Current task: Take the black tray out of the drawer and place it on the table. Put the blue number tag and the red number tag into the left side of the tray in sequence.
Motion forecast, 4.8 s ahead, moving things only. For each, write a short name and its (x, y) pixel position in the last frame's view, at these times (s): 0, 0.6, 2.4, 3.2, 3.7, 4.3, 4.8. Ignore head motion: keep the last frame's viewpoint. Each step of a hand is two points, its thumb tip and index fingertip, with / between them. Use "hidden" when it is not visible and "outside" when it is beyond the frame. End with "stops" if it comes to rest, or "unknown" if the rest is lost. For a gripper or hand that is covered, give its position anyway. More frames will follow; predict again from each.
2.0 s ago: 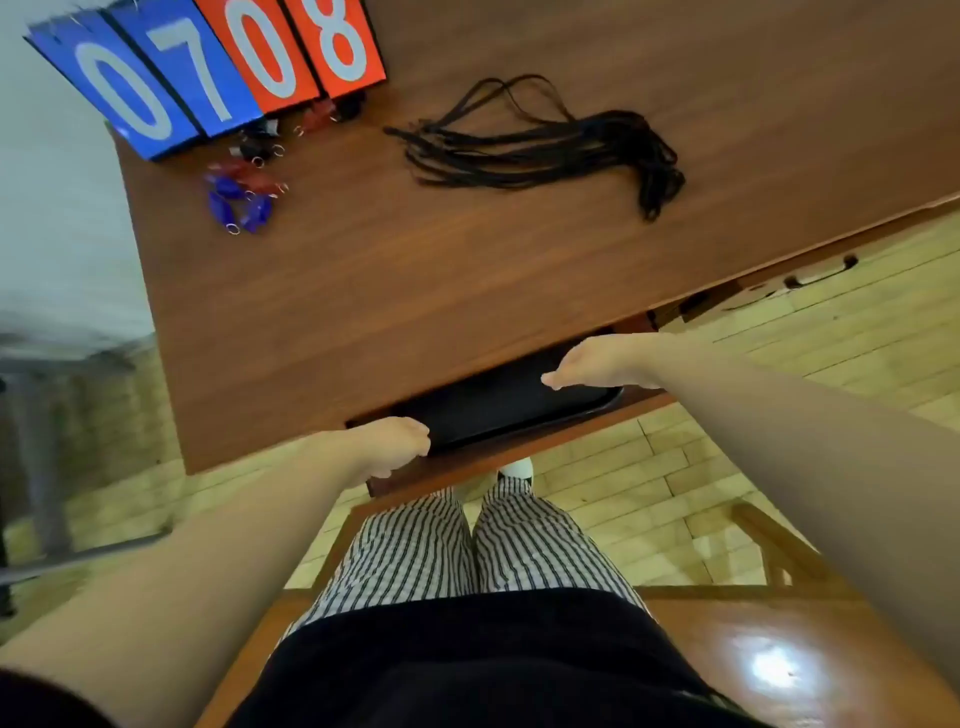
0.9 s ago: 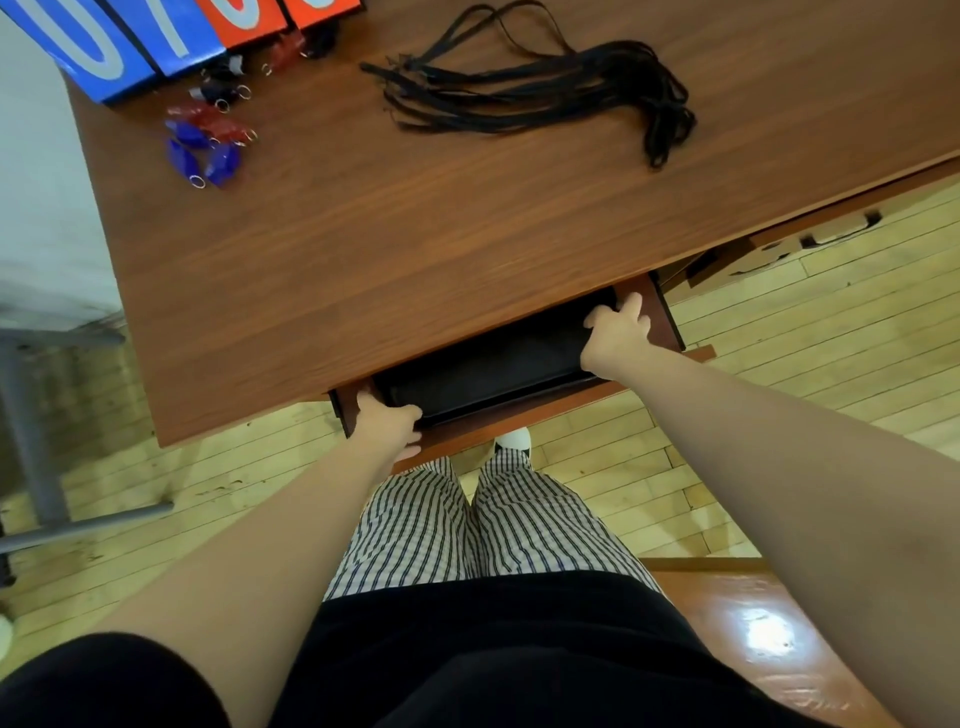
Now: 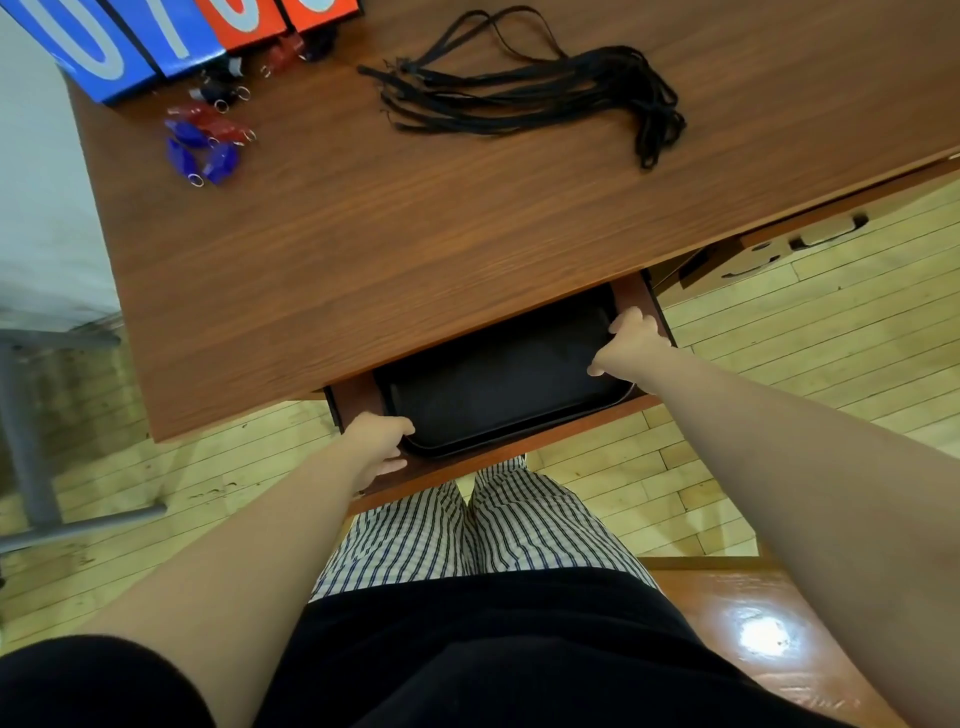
black plastic tray: (502, 378) (512, 405) (377, 284) (328, 270) stops
wooden desk drawer: (513, 413) (509, 413) (489, 401) stops
left hand: (409, 431)/(391, 424) (397, 455)/(385, 438) (184, 336)/(178, 372) (193, 291)/(177, 328) (187, 296)/(185, 331) (184, 299)/(178, 281) (184, 288)/(178, 269)
right hand: (591, 372)/(619, 327) (621, 368)/(638, 327) (543, 213)/(567, 228) (473, 254)/(485, 241) (465, 237)/(471, 217) (470, 252)/(468, 227) (467, 251)/(466, 232)

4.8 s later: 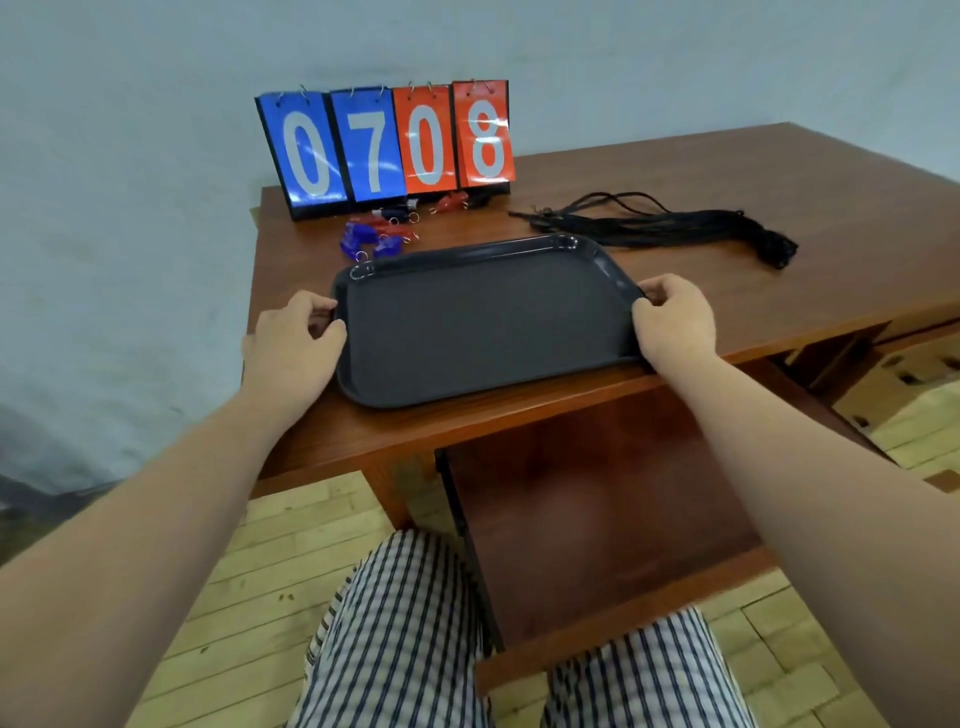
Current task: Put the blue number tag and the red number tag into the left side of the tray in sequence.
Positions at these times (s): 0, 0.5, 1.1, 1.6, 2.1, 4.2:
blue plastic whistle with ring: (387, 246) (387, 246) (387, 246) (387, 246) hidden (362, 235)
left hand: (337, 316)/(333, 304) (339, 316)/(336, 303) (339, 313)/(337, 301) (357, 272)/(331, 243) (331, 220)/(322, 210) (313, 223)/(309, 223)
right hand: (644, 301)/(636, 291) (645, 302)/(638, 289) (637, 299)/(633, 285) (519, 251)/(528, 218) (359, 243)/(377, 222) (352, 242)/(363, 220)

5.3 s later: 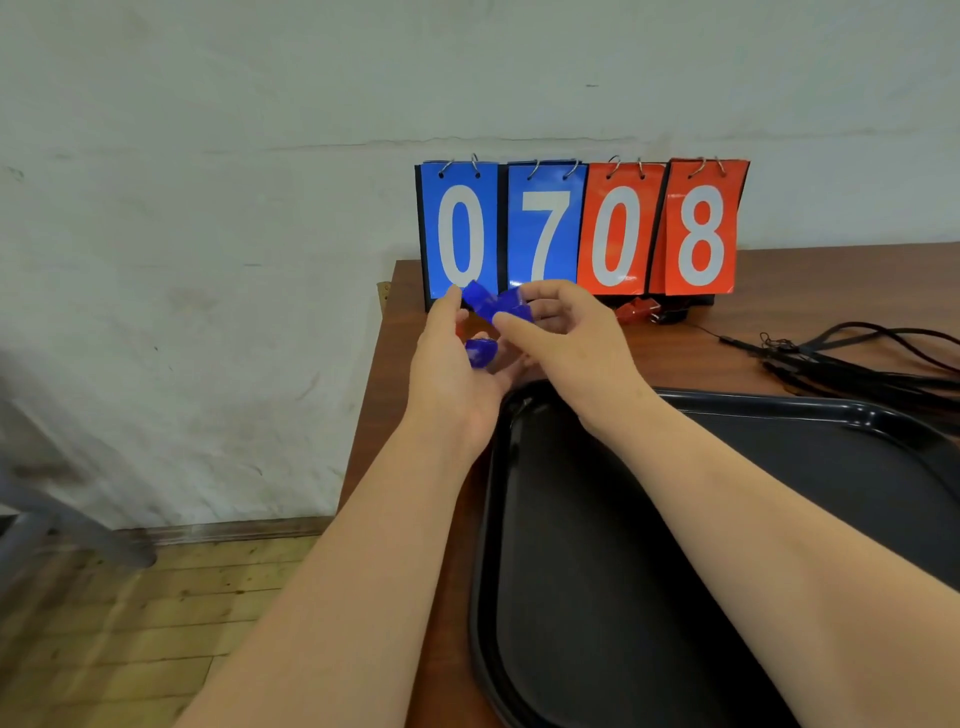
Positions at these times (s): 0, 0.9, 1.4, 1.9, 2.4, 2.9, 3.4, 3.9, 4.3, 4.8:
blue plastic whistle with ring: (511, 306) (483, 336) (487, 340) (487, 346) (505, 345) (534, 335) (574, 265) (578, 346) (550, 400) (559, 413)
blue plastic whistle with ring: (480, 353) (469, 375) (471, 373) (475, 377) (489, 380) (510, 380) (515, 373) (513, 369) stops
blue plastic whistle with ring: (480, 297) (473, 344) (481, 323) (477, 353) (492, 351) (518, 355) (527, 358) (517, 356) (508, 357) (514, 351)
red plastic whistle with ring: hidden (528, 337) (513, 279) (467, 324) (484, 316) (507, 310) (504, 313) (475, 315) (481, 326) (481, 312)
left hand: (469, 293)/(480, 302) (481, 313)/(476, 308) (472, 306)/(492, 307) (469, 285)/(501, 298) (481, 277)/(515, 288) (526, 270)/(535, 274) (516, 279)/(528, 296) (489, 286)/(509, 312) (475, 285)/(499, 310) (479, 270)/(510, 302)
right hand: (502, 313)/(520, 290) (534, 345)/(537, 350) (526, 288)/(539, 282) (481, 308)/(486, 304) (494, 293)/(500, 308) (520, 294)/(525, 304) (577, 249)/(568, 250) (563, 349)/(566, 339) (550, 412)/(546, 382) (542, 379)/(546, 358)

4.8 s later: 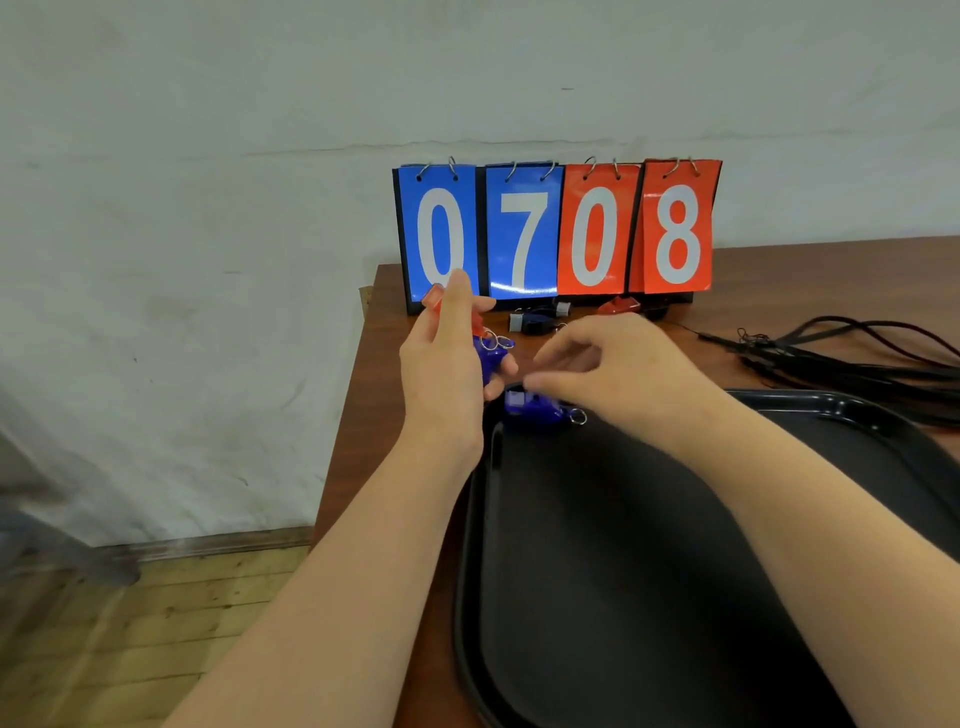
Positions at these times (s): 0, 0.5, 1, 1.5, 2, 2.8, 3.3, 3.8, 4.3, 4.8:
blue plastic whistle with ring: (487, 368) hidden hidden hidden hidden hidden (482, 367) (507, 372) (529, 333) (505, 450)
blue plastic whistle with ring: (494, 351) (524, 363) (515, 357) (515, 353) (473, 350) (476, 350) (486, 335) (513, 325) (484, 312) (435, 314)
red plastic whistle with ring: hidden hidden hidden hidden hidden hidden (459, 317) (486, 316) hidden hidden
red plastic whistle with ring: (456, 312) (501, 298) (511, 308) (539, 296) (526, 415) (520, 423) (484, 459) stops
left hand: (456, 271)/(488, 303) (517, 273)/(544, 280) (473, 274)/(503, 291) (469, 271)/(524, 276) (417, 286)/(461, 276) (422, 285)/(464, 277) (425, 272)/(484, 267) (453, 256)/(524, 262) (466, 273)/(483, 273) (414, 281)/(428, 274)
right hand: (522, 379)/(526, 358) (527, 333)/(514, 289) (517, 329)/(505, 282) (542, 296)/(535, 277) (533, 423)/(527, 404) (527, 434)/(527, 406) (507, 353)/(518, 339) (493, 357)/(523, 349) (527, 319)/(518, 325) (505, 454)/(501, 434)

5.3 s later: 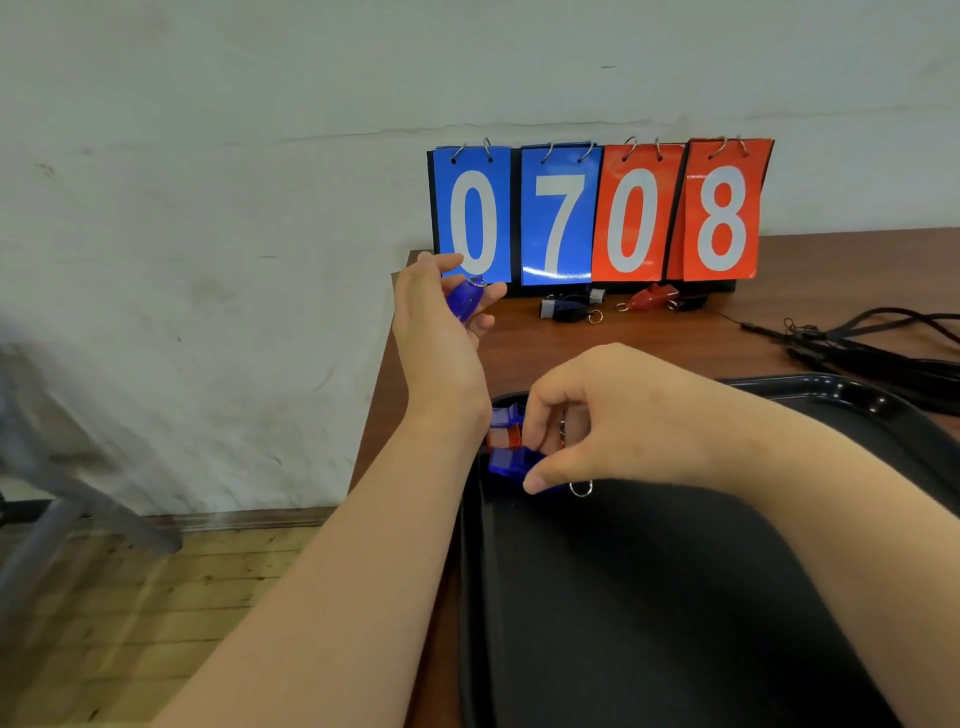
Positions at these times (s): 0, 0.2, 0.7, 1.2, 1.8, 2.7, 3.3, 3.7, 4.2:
blue plastic whistle with ring: (465, 299) (465, 299) (467, 298) (590, 289) (624, 499) (519, 511) (529, 505) (581, 486) (550, 488)
red plastic whistle with ring: hidden hidden hidden hidden (447, 469) (405, 514) (398, 506) (401, 496) (400, 495)
left hand: (444, 267)/(459, 262) (443, 267)/(458, 261) (447, 267)/(461, 259) (592, 232)/(612, 180) (444, 356)/(512, 291) (424, 485)/(456, 465) (413, 476)/(449, 457) (412, 472)/(444, 453) (409, 472)/(440, 451)
right hand: (520, 476)/(517, 443) (518, 481)/(515, 445) (508, 452)/(525, 429) (606, 244)/(612, 287) (638, 366)/(619, 401) (529, 517)/(532, 471) (535, 504)/(538, 463) (553, 499)/(568, 439) (532, 503)/(542, 437)

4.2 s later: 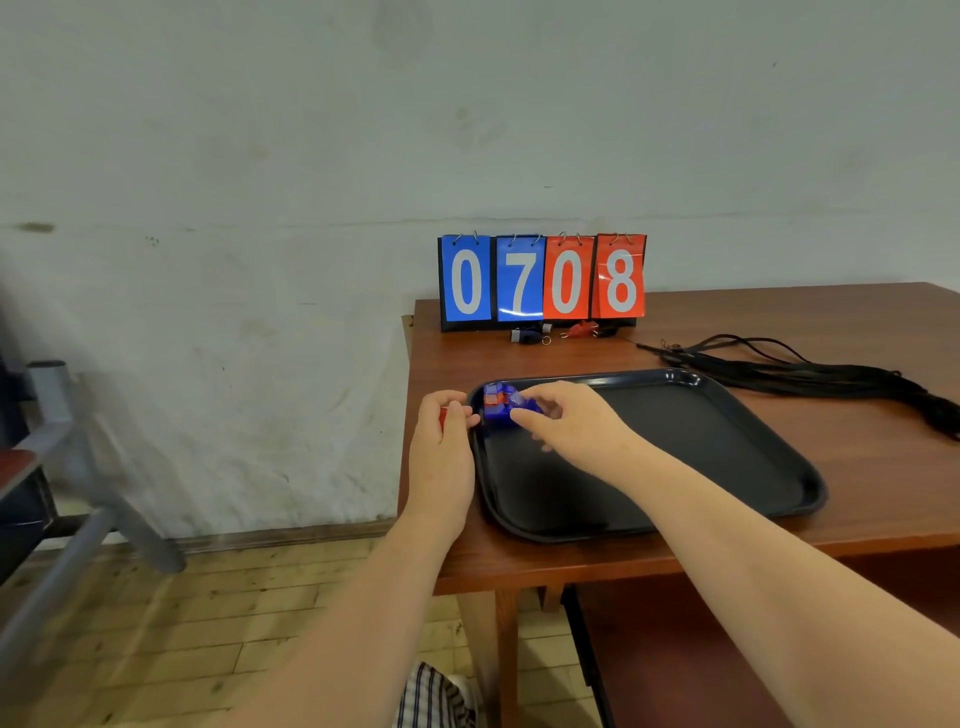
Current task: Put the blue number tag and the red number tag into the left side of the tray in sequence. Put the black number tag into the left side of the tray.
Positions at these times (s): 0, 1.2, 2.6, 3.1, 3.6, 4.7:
blue plastic whistle with ring: (521, 405) (505, 426) stops
red plastic whistle with ring: (444, 416) (458, 411) (520, 391) (521, 412) (510, 438) (513, 436)
left hand: (450, 402)/(464, 394) (480, 402)/(455, 395) (471, 395)/(447, 381) (458, 395)/(445, 386) (459, 397)/(446, 388) (468, 409)/(447, 366)
right hand: (512, 413)/(515, 389) (508, 402)/(515, 400) (509, 396)/(516, 377) (516, 423)/(512, 408) (509, 445)/(515, 424) (519, 387)/(527, 377)

